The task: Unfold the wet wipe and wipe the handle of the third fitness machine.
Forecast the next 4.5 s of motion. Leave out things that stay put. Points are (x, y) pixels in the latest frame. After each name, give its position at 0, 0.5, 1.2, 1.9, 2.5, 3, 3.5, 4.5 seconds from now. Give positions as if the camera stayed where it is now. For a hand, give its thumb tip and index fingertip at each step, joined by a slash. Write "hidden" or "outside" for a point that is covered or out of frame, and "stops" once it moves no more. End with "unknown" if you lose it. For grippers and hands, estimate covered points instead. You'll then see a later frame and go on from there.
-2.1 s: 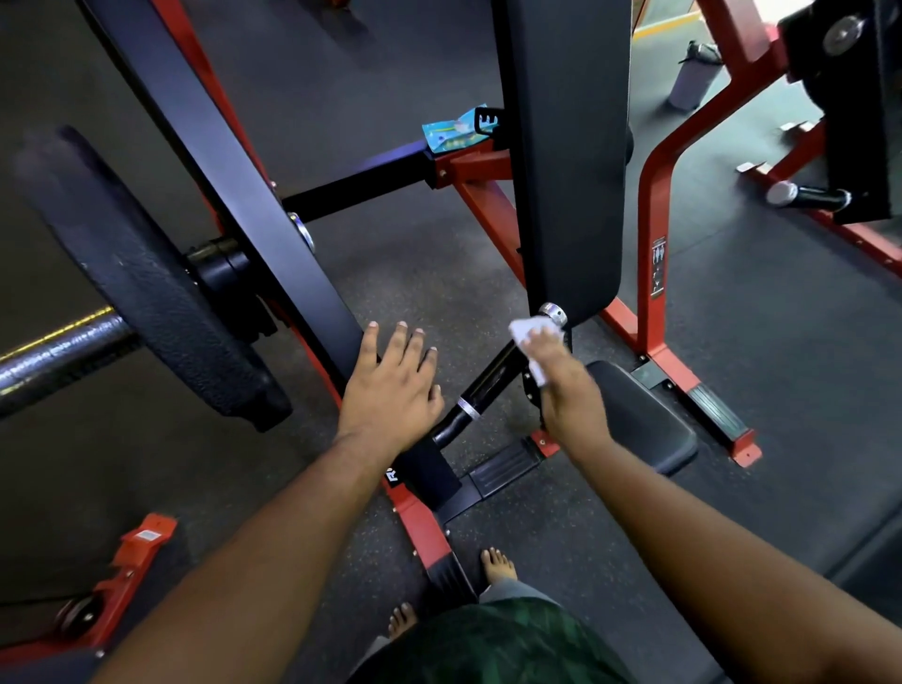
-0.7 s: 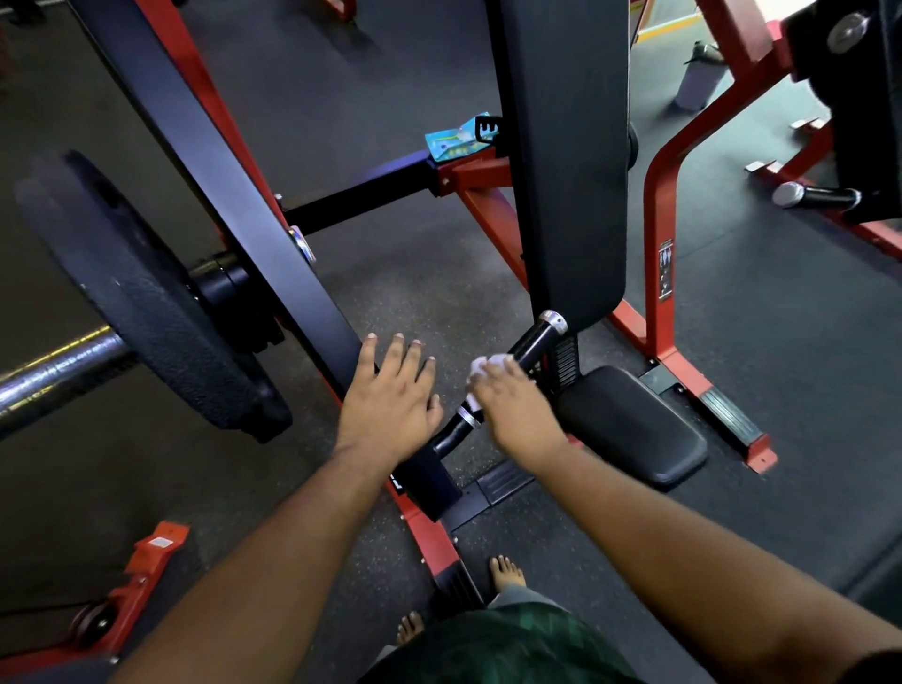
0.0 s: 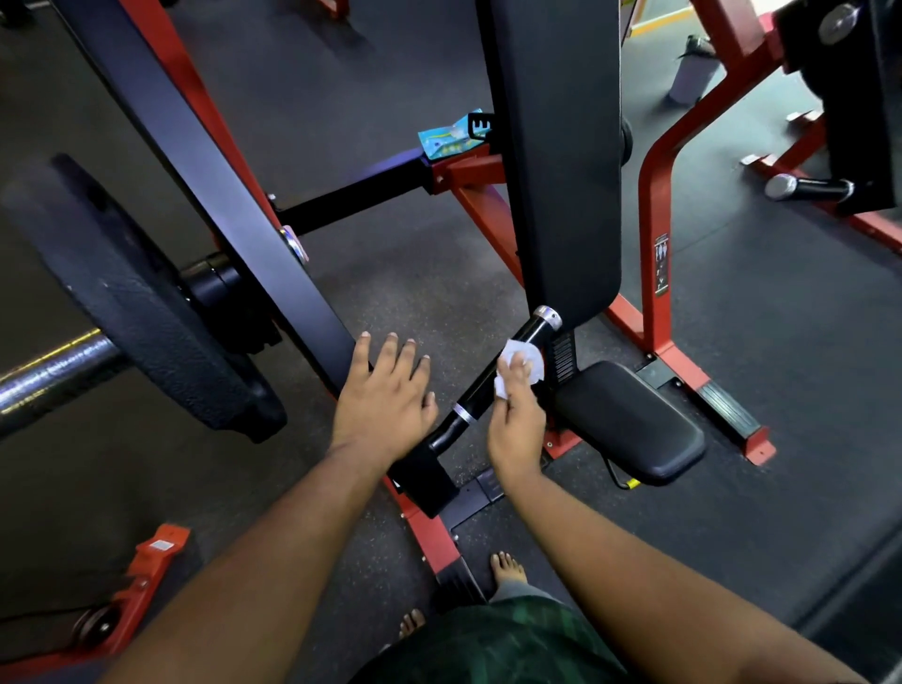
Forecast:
white wet wipe: (519, 365) (545, 329) (516, 349) (495, 363) (543, 357) (517, 388) (535, 366) (469, 405)
right hand: (506, 402)/(502, 360) (543, 364)/(527, 328) (526, 363)/(507, 335) (493, 390)/(475, 370) (551, 347)/(541, 340) (523, 384)/(514, 369) (541, 358)/(527, 362) (487, 430)/(455, 410)

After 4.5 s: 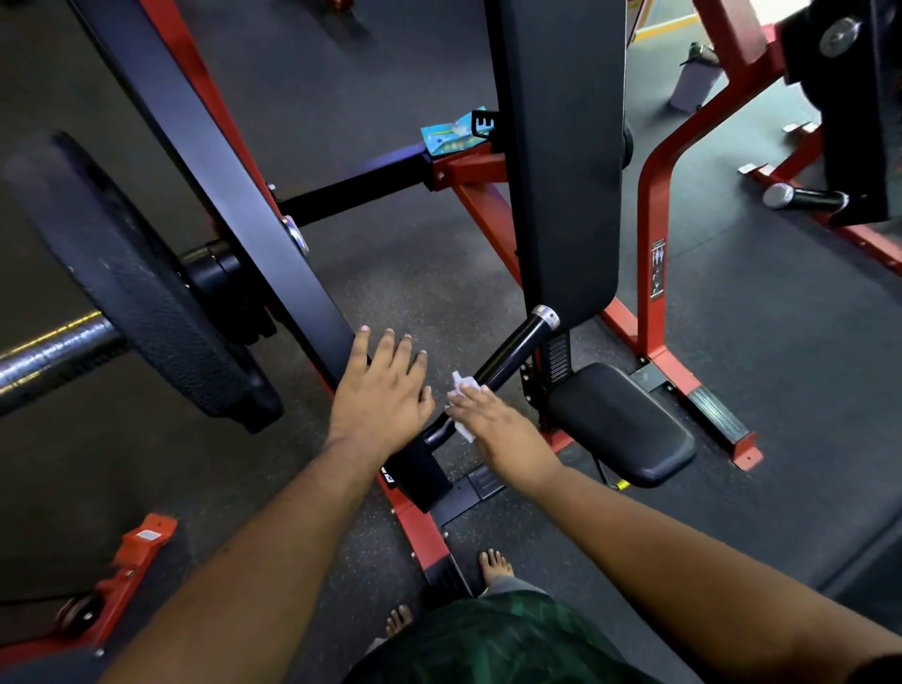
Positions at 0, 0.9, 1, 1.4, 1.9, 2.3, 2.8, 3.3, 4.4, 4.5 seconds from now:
white wet wipe: (465, 401) (531, 319) (513, 337) (529, 331) (498, 373) (473, 416) (491, 345) (533, 325) (514, 343) (508, 349)
right hand: (483, 425)/(451, 405) (532, 351)/(511, 322) (519, 381)/(496, 348) (541, 356)/(517, 322) (509, 402)/(480, 368) (491, 445)/(455, 416) (495, 370)/(479, 361) (543, 352)/(526, 324) (543, 342)/(524, 310) (528, 352)/(511, 320)

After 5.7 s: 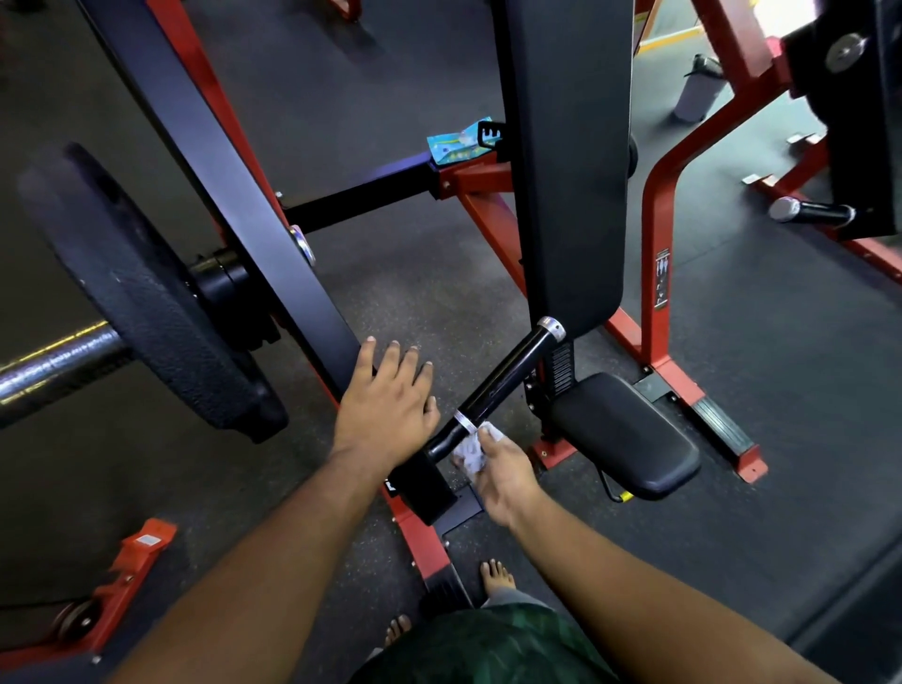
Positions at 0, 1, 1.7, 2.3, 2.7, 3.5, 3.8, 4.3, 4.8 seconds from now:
white wet wipe: (475, 446) (476, 429) (525, 392) (527, 348) (479, 402) (519, 337) (459, 411) (510, 366) (430, 467)
left hand: (430, 397)/(418, 361) (426, 397)/(413, 365) (427, 396)/(414, 361) (428, 397)/(414, 363) (429, 397)/(415, 361) (427, 397)/(412, 362) (429, 396)/(415, 360) (425, 397)/(410, 366) (383, 491)/(370, 429)
right hand: (483, 428)/(475, 448) (491, 397)/(466, 409) (523, 388)/(518, 372) (541, 377)/(519, 332) (506, 418)/(468, 389) (541, 340)/(523, 339) (470, 401)/(462, 401) (515, 405)/(494, 371) (443, 475)/(416, 450)

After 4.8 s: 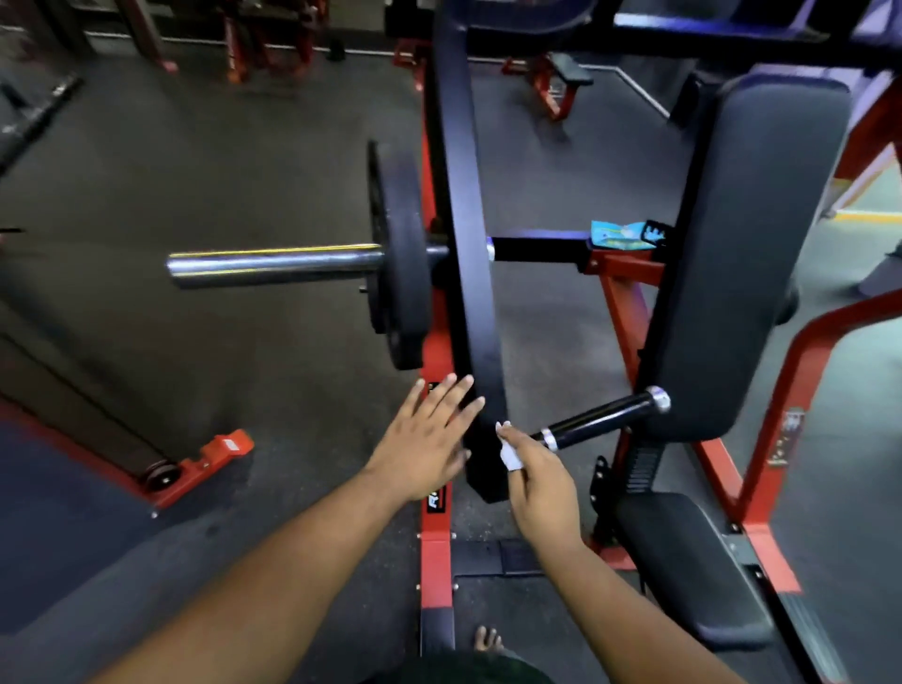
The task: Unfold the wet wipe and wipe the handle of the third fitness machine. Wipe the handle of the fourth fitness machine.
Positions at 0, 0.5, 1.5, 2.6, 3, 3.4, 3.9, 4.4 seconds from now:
white wet wipe: (509, 448) (254, 501) (9, 161) (41, 112) (55, 117) (38, 72) (55, 99) (40, 103)
black straight cable bar handle: (38, 121) (38, 121) (38, 121) (38, 121) (25, 129) (29, 138) (25, 146) (22, 145)
left hand: (461, 453)/(471, 400) (191, 530)/(181, 467) outside (33, 138)/outside (47, 132)/outside (48, 119)/outside (38, 115)/outside (37, 116)/outside
right hand: (516, 460)/(503, 430) (253, 509)/(240, 504) (8, 158)/(8, 162) (39, 112)/(27, 113) (61, 116)/(41, 107) (57, 75)/(28, 62) (74, 97)/(39, 92) (68, 105)/(27, 100)

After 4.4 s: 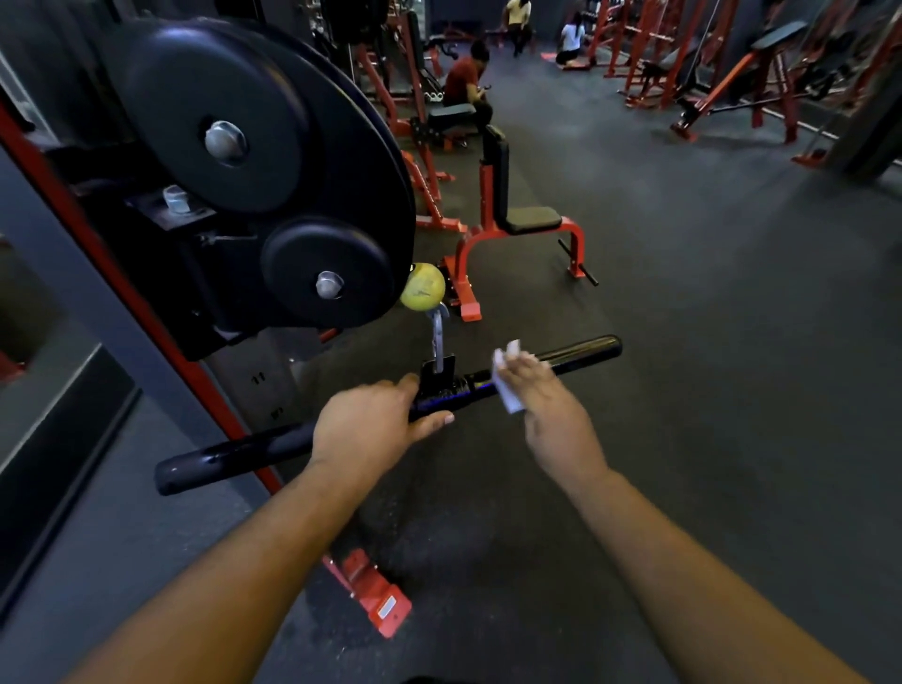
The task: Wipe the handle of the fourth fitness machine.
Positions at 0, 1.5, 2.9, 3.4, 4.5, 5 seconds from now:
white wet wipe: (509, 377) (609, 342) (472, 387) (528, 367) (622, 357) (557, 391)
right hand: (533, 404)/(504, 363) (604, 369)/(595, 336) (475, 409)/(456, 384) (531, 402)/(517, 362) (609, 389)/(619, 345) (561, 393)/(575, 353)

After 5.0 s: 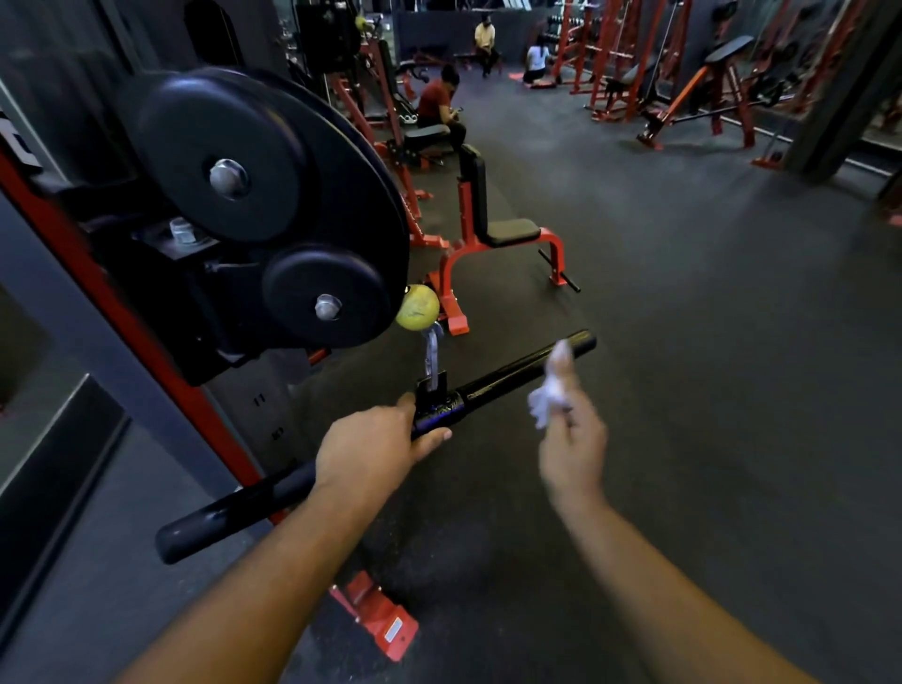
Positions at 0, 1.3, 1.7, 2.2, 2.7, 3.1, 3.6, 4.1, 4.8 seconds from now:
white wet wipe: (550, 392) (485, 381) (519, 363) (593, 382) (485, 432) (569, 367) (541, 402) (512, 374) (506, 378)
right hand: (553, 393)/(564, 355) (502, 389)/(481, 357) (522, 395)/(507, 357) (602, 382)/(601, 374) (481, 425)/(474, 414) (572, 364)/(565, 361) (544, 410)/(538, 393) (514, 412)/(498, 367) (505, 406)/(482, 375)

